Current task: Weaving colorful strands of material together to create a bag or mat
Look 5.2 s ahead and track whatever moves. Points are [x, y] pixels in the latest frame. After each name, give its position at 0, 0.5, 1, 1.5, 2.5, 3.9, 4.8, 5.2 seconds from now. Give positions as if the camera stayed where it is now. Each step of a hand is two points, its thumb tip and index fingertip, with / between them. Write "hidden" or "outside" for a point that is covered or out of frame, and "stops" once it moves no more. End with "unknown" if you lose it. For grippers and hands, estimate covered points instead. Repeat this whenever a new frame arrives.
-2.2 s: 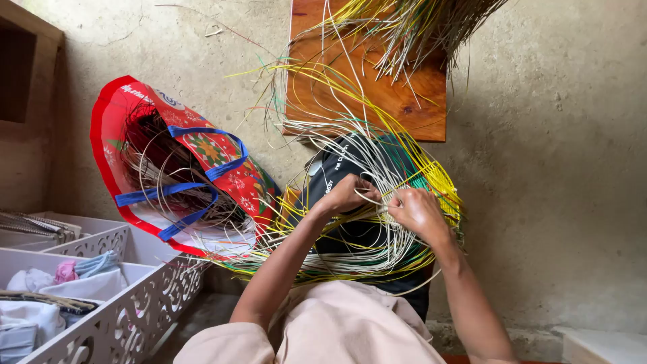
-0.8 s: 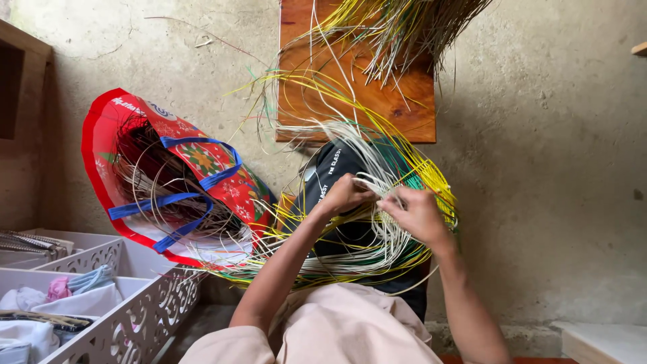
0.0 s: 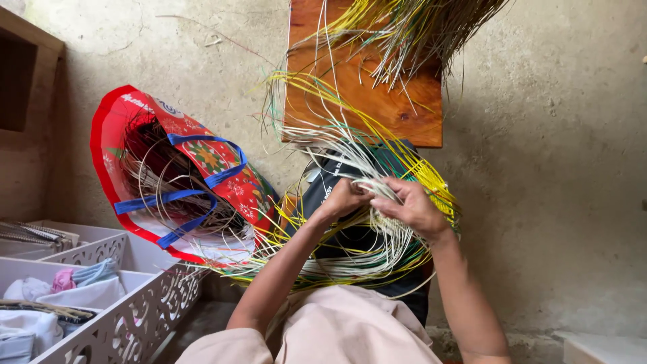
left hand: [375, 201]/[371, 197] [384, 201]/[378, 198] [378, 203]/[376, 206] [374, 192]/[372, 193] [382, 205]/[372, 202] [381, 193]/[379, 192] [385, 198]/[379, 200] [388, 196]/[380, 195]
right hand: [371, 205]/[366, 190] [376, 217]/[383, 223] [393, 201]/[392, 213] [376, 206]/[372, 178] [370, 188]/[382, 199] [366, 194]/[373, 204] [392, 198]/[403, 211] [367, 194]/[373, 195]

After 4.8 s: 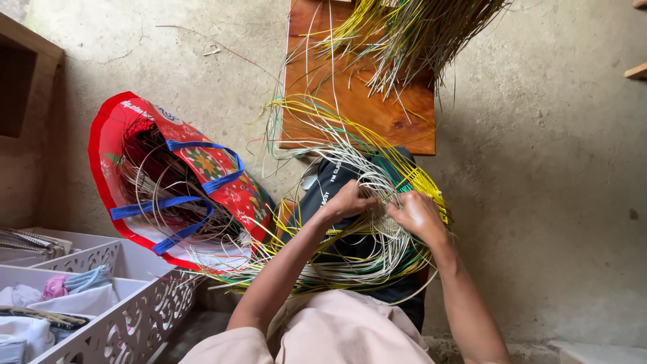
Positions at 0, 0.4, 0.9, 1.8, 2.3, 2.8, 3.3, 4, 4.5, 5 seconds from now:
left hand: [382, 204]/[377, 205] [386, 202]/[378, 201] [380, 199]/[375, 197] [380, 199]/[378, 200] [380, 196]/[369, 198] [375, 191]/[372, 197] [380, 198]/[374, 201] [381, 201]/[378, 201] [382, 195]/[377, 189] [383, 199]/[378, 200]
right hand: [390, 204]/[400, 216] [366, 199]/[371, 200] [383, 216]/[392, 218] [392, 204]/[401, 215] [380, 212]/[376, 179] [381, 195]/[392, 198] [388, 200]/[400, 208] [382, 184]/[387, 199] [376, 186]/[381, 177] [391, 201]/[403, 210]

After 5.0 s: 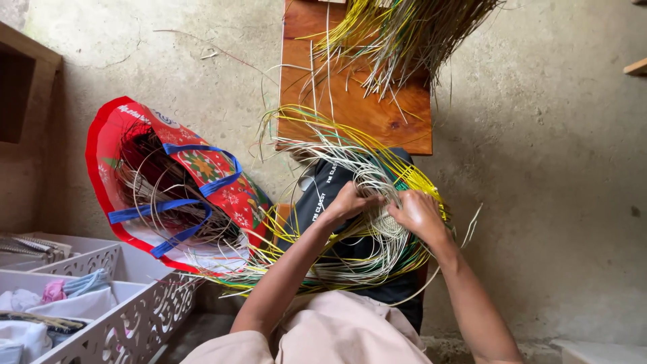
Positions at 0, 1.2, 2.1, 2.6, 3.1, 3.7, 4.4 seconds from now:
right hand: [391, 203]/[404, 212] [373, 196]/[384, 193] [389, 201]/[404, 209] [378, 202]/[376, 189] [376, 196]/[388, 200] [381, 209]/[386, 208] [389, 199]/[402, 201]

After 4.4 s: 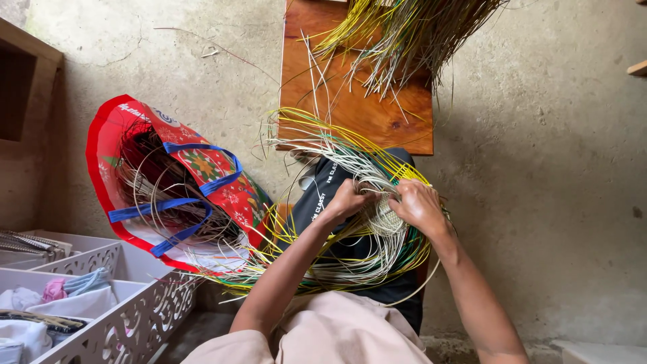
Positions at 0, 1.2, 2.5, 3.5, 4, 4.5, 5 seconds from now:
right hand: [388, 199]/[402, 201] [381, 198]/[394, 196] [381, 180]/[388, 178] [385, 180]/[392, 181] [375, 185]/[380, 182] [393, 201]/[404, 205] [380, 180]/[379, 186]

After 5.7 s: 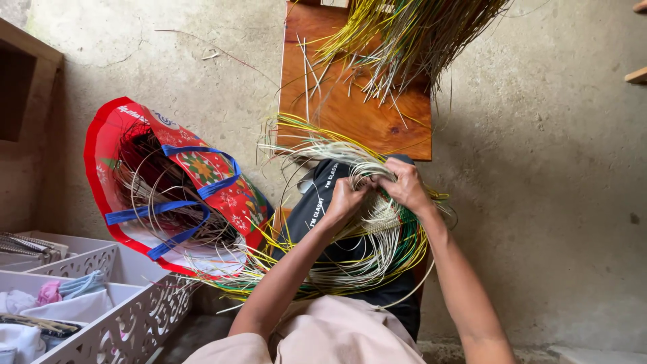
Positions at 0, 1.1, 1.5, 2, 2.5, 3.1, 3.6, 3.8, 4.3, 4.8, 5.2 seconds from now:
partly woven piece of white, green and yellow strands: [385, 217] [385, 203] [385, 206] [384, 201] [384, 198] [379, 199] [375, 200] [376, 200] [375, 199] [373, 196] [370, 190]
left hand: [374, 186]/[374, 189] [393, 164]/[395, 155] [392, 147]/[395, 134] [345, 106]/[345, 111] [424, 113]/[420, 115] [277, 92]/[279, 90] [269, 79]/[271, 86] [274, 72]/[273, 79] [247, 57]/[257, 66] [261, 75]/[221, 90] [349, 169]/[349, 162]
right hand: [372, 179]/[378, 180] [398, 210]/[405, 202] [408, 223]/[412, 210] [411, 244]/[415, 236] [423, 231]/[429, 218] [456, 270]/[465, 269] [471, 253]/[460, 266] [437, 268]/[433, 264] [458, 274]/[448, 284] [444, 274]/[456, 277] [452, 205]/[451, 200]

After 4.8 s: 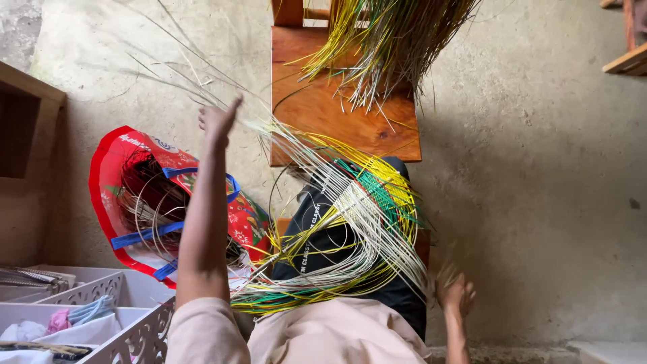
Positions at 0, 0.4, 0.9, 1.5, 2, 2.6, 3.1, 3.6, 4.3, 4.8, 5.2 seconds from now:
partly woven piece of white, green and yellow strands: [366, 202] [363, 196] [356, 194] [364, 187] [381, 186] [373, 211] [362, 223] [369, 231] [369, 245] stops
left hand: [245, 95]/[209, 113] [334, 177]/[333, 170] [366, 318]/[364, 318] [382, 313]/[386, 267] [341, 265]/[359, 240] [104, 284]/[113, 304] [208, 239]/[210, 204] [386, 208]/[367, 208] [373, 217]/[373, 220] stops
right hand: [443, 274]/[455, 277] [437, 203]/[435, 198] [392, 176]/[394, 180] [408, 180]/[406, 177] [438, 207]/[436, 205] [417, 245]/[418, 239] [414, 239]/[414, 233] [413, 243]/[412, 237] [394, 230]/[396, 186] [482, 191]/[442, 176] [380, 221]/[380, 213]

